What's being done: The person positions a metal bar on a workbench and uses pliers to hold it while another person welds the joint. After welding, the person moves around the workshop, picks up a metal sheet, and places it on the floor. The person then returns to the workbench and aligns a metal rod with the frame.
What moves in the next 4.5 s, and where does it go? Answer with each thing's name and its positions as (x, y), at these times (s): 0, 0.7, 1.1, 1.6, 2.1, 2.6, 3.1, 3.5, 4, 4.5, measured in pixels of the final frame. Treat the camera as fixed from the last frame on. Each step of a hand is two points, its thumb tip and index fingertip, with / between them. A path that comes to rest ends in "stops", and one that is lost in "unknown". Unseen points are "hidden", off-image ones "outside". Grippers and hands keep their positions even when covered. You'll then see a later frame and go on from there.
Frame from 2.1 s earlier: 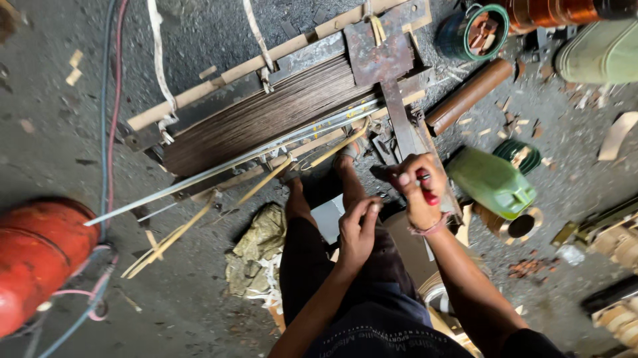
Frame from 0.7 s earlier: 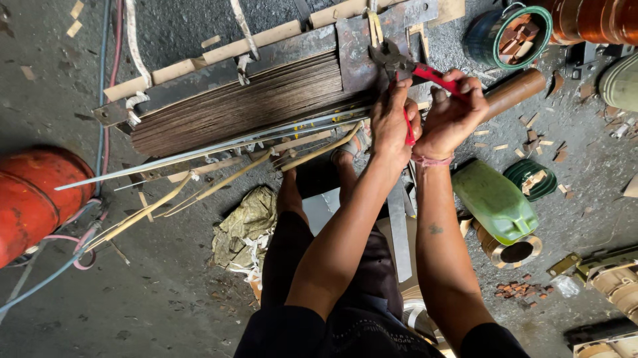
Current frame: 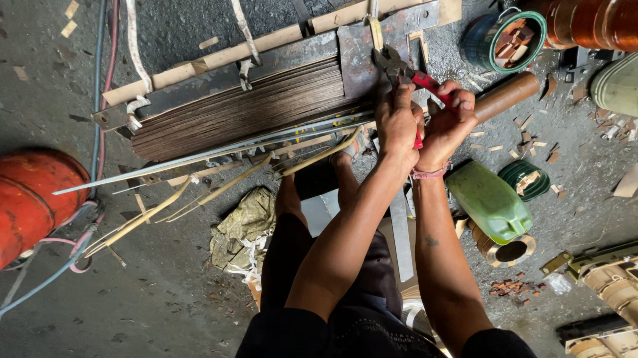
red-handled pliers: (408, 82) (402, 86) (390, 157) (301, 208) (229, 212) (215, 180) (222, 172) stops
long silver metal rods: (214, 153) (214, 153) (214, 153) (214, 153) (214, 153) (214, 153) (214, 153) (214, 153) (191, 181) (108, 231)
left hand: (403, 81)/(415, 83) (395, 74)/(412, 80) (385, 167)/(387, 173) (284, 230)/(284, 217) (207, 208)/(229, 195) (205, 166)/(209, 160) (211, 278)/(215, 269) (145, 189)/(151, 160) (79, 222)/(83, 221) outside/(9, 290)
right hand: (472, 99)/(457, 96) (463, 103)/(444, 96) (431, 185)/(419, 175) (280, 192)/(299, 191) (211, 179)/(217, 167) (192, 166)/(227, 139) (206, 172)/(218, 160) (250, 229)/(256, 226) (200, 200)/(214, 201) (100, 202)/(163, 195)

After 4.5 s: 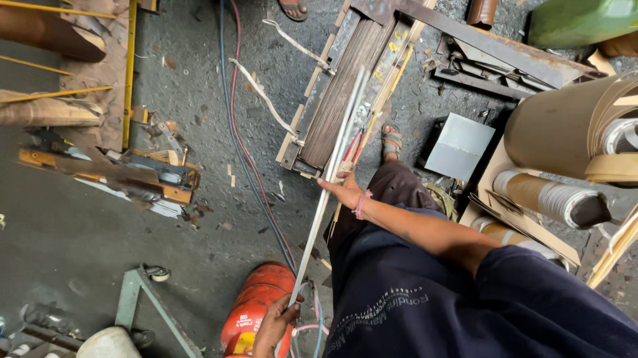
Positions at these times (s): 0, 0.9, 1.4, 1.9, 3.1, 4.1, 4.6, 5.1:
long silver metal rods: (328, 182) (359, 85) (347, 84) (340, 89) stops
left hand: (301, 306)/(305, 302) (323, 196)/(327, 197) (311, 195)/(315, 197) (306, 193)/(311, 195) (306, 184)/(309, 190) (308, 181)/(310, 186) (309, 176)/(311, 181) (306, 174)/(308, 181)
right hand: (313, 174)/(337, 167) (340, 67)/(335, 86) (328, 77)/(339, 96) (338, 72)/(344, 81) (336, 71)/(339, 80) (335, 70)/(342, 77) (336, 71)/(341, 82) (334, 71)/(342, 84)

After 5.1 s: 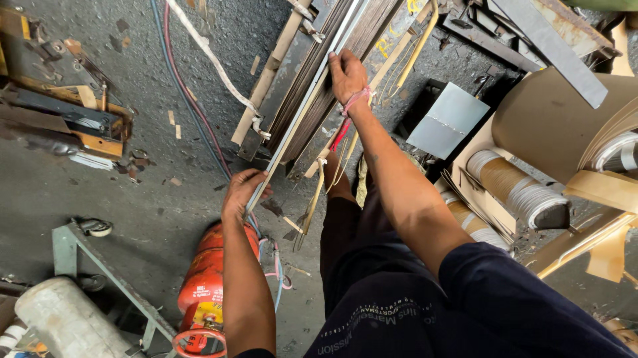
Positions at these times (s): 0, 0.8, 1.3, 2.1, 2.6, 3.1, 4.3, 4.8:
left hand: (271, 166)/(273, 172) (273, 167)/(276, 168) (276, 160)/(277, 158) (275, 163)/(277, 164) (271, 159)/(273, 161) (273, 161)/(276, 166) (278, 158)/(277, 157) (275, 160)/(278, 161)
right hand: (321, 33)/(331, 52) (321, 36)/(332, 48) (321, 31)/(332, 46) (319, 35)/(328, 49) (321, 30)/(343, 13) (319, 27)/(335, 18) (317, 27)/(334, 31) (314, 23)/(320, 31)

